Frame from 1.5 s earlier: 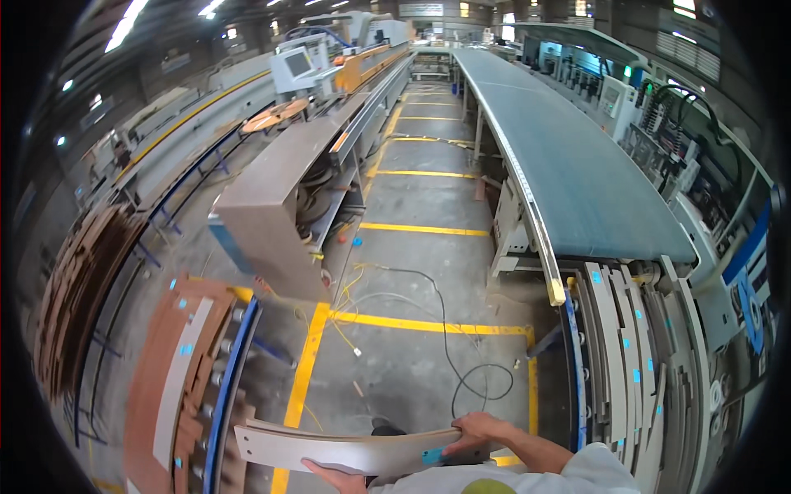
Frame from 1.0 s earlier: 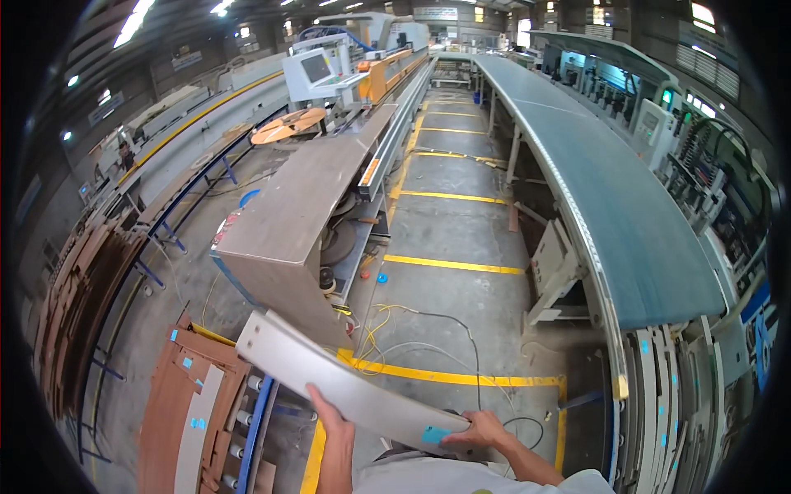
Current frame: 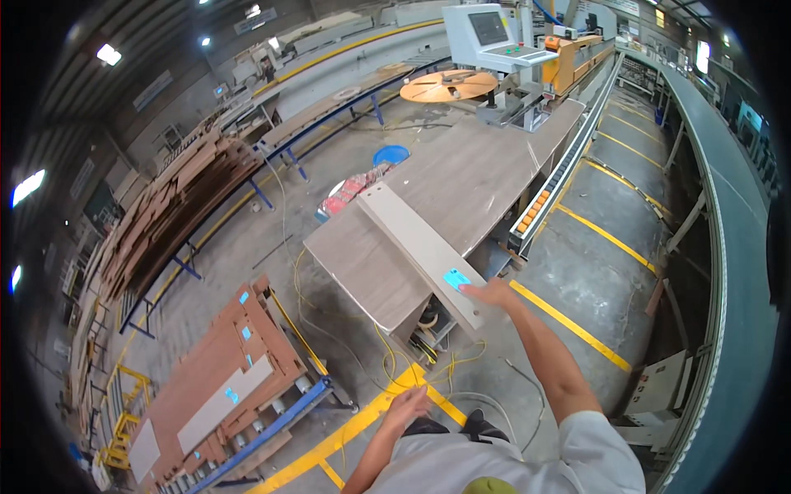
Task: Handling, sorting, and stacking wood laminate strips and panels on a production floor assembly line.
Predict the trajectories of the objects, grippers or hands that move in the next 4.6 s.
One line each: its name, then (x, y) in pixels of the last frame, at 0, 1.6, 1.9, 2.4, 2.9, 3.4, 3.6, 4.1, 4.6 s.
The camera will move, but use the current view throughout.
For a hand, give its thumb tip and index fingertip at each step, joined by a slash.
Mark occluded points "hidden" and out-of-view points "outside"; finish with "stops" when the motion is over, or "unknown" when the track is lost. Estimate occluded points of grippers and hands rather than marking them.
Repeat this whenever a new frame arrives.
left hand: (422, 387)/(427, 395) outside outside outside outside unknown
right hand: (464, 290)/(491, 292) outside outside outside unknown

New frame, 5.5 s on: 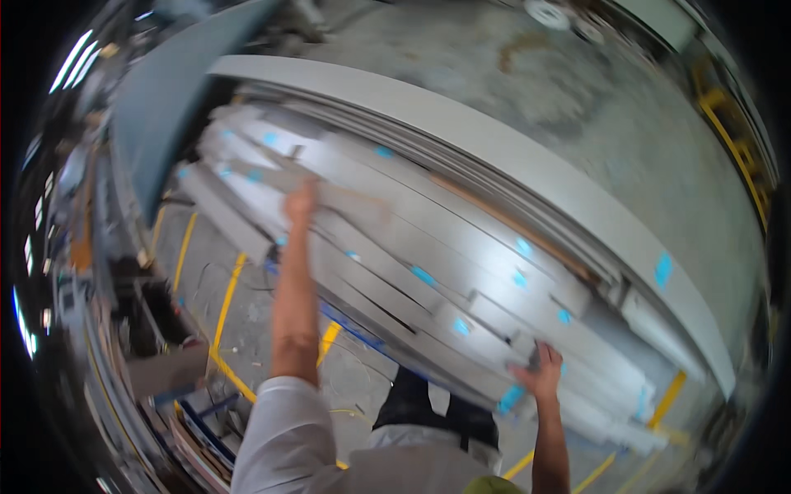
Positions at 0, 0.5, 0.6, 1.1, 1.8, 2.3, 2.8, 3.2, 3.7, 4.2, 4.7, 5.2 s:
long grey panel with blue and white labels: (439, 226) (439, 226) (439, 226) (460, 232) (389, 293) (356, 311) (342, 314) (347, 319) (363, 338) (343, 359) (336, 378) (338, 371)
long grey panel with blue label: (447, 200) (447, 200) (447, 200) (447, 200) (447, 200) (450, 206) (431, 265) (423, 300) (372, 322) (350, 347) hidden hidden
left hand: (311, 181)/(304, 200) (352, 238)/(322, 246) (361, 235)/(321, 231) (468, 249)/(447, 240) (373, 266)/(386, 262) (358, 303)/(371, 300) (343, 313)/(360, 313) (341, 311)/(355, 309) (343, 317)/(360, 311) (325, 344)/(338, 341) (313, 363)/(327, 361) (317, 352)/(331, 349)
right hand: (512, 368)/(540, 343) (536, 301)/(552, 312) (535, 296)/(552, 305) (552, 291)/(554, 299) (551, 325)/(561, 319) (531, 290)/(541, 268) (518, 369)/(533, 349) (513, 378)/(523, 359) (566, 315)/(590, 295) (560, 303)/(574, 271) (565, 302)/(575, 274) (559, 308)/(562, 285)

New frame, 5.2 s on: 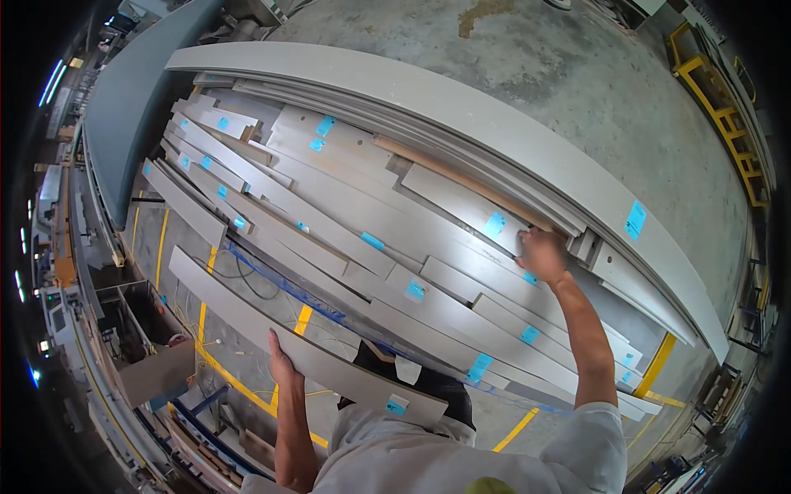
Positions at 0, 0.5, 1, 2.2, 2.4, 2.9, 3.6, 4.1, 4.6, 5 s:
long grey panel with blue and white labels: (294, 351) (301, 338) (303, 316) (265, 391) (257, 388) (258, 403) (250, 390) (200, 332) (195, 317) (195, 316)
short grey panel with blue label: (467, 207) (505, 237) (376, 312) (272, 391) (264, 387) (266, 403) (259, 384) (213, 333) (207, 322) (206, 320)
small thin grey strip: hidden hidden hidden (356, 337) (335, 333) (320, 334) hidden hidden hidden hidden
long grey strip with blue label: hidden hidden hidden hidden hidden hidden (265, 241) (257, 196) (260, 211) (260, 211)
left hand: (270, 333)/(285, 329) (275, 322)/(292, 317) (283, 315)/(306, 301) (247, 383)/(256, 373) (241, 380)/(251, 371) (243, 400)/(249, 390) (231, 385)/(236, 374) (185, 325)/(196, 316) (181, 312)/(192, 303) (181, 311)/(194, 304)
right hand: (522, 262)/(523, 238) (557, 296)/(564, 271) (458, 379)/(476, 354) (380, 367)/(392, 352) (362, 369)/(370, 366) (359, 367)/(371, 365) (395, 360)/(404, 336) (346, 274)/(368, 260) (374, 177)/(413, 167) (328, 172)/(347, 150)

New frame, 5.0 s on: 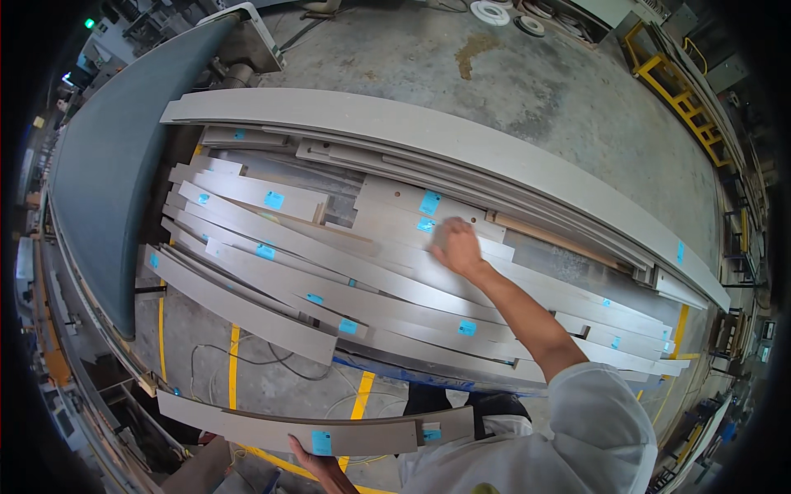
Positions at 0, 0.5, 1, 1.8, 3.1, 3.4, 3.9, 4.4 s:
long grey panel with blue and white labels: (307, 440) (303, 442) (302, 431) (315, 420) (322, 424) (318, 429) stops
short grey panel with blue label: (319, 438) (316, 443) (316, 431) (326, 421) (334, 425) (331, 428) stops
slim grey panel with blue label: (430, 228) (430, 228) (430, 228) (427, 233) (499, 290) stops
short grey panel with two holes: (429, 203) (432, 204) (436, 206) (424, 207) (427, 206) (424, 216) stops
left hand: (288, 440)/(295, 426) (287, 439)/(295, 430) (285, 431)/(294, 417) (293, 419)/(300, 403) (300, 423)/(307, 408) (296, 427)/(304, 412) stops
right hand: (432, 250)/(445, 225) (375, 215)/(404, 180) (384, 217)/(410, 184) (491, 262)/(504, 247) (462, 246)/(463, 218) (449, 237)/(462, 207) (448, 237)/(461, 216) (445, 236)/(459, 221)

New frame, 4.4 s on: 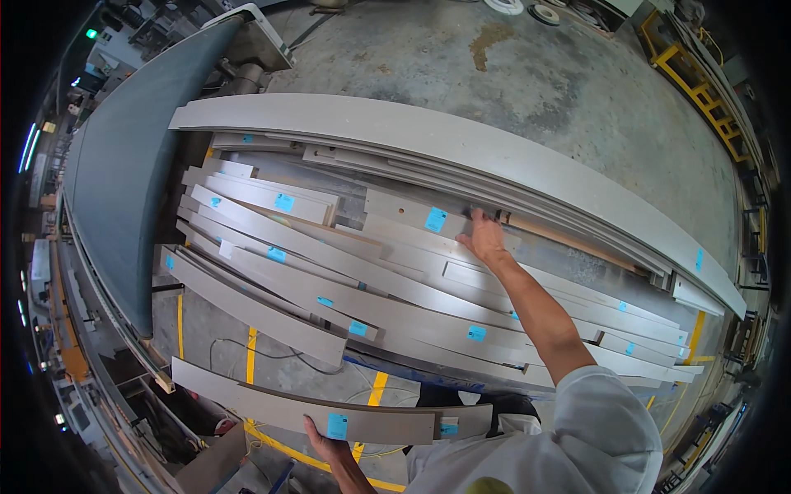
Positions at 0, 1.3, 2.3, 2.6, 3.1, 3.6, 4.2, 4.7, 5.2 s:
long grey panel with blue and white labels: (324, 424) (388, 457) outside outside outside (201, 486) (169, 461) (165, 463) (165, 467)
short grey panel with two holes: (433, 219) (428, 434) outside outside outside (209, 475) (175, 453) (170, 459) (165, 471)
left hand: (303, 420)/(310, 406) (417, 462)/(425, 434) outside outside outside (194, 491)/(195, 481) (168, 463)/(169, 456) stops
right hand: (458, 236)/(473, 220) (529, 441)/(530, 426) (501, 408)/(500, 395) (398, 481)/(380, 466) (286, 456)/(286, 448) (215, 423)/(219, 418) (160, 420)/(166, 415) (159, 425)/(164, 424) (160, 430)/(168, 431)

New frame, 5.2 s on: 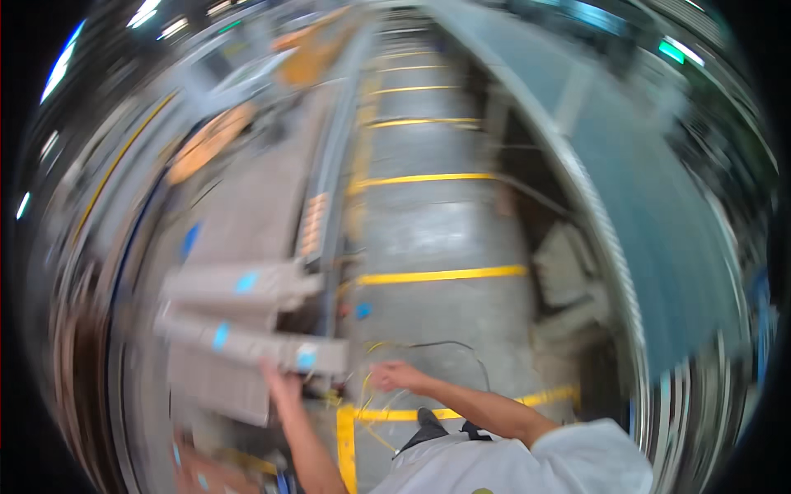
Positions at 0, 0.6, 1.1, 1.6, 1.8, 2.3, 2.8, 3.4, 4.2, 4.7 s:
long plain grey laminate strip: (573, 96) (573, 96) (573, 96) (604, 160) (615, 177) (625, 224) (571, 354) (556, 440) outside outside
left hand: (263, 357)/(277, 347) (456, 360)/(452, 367) (515, 297)/(507, 304) (470, 255)/(462, 264) (476, 239)/(468, 247) (621, 220)/(619, 240) (644, 301)/(644, 311) (659, 391)/(658, 400) (697, 430)/(698, 425) unknown
right hand: (374, 367)/(371, 374) (602, 333)/(598, 333) (639, 294)/(637, 296) (594, 217)/(609, 229) (597, 230)/(607, 241) (617, 315)/(638, 320) outside outside unknown

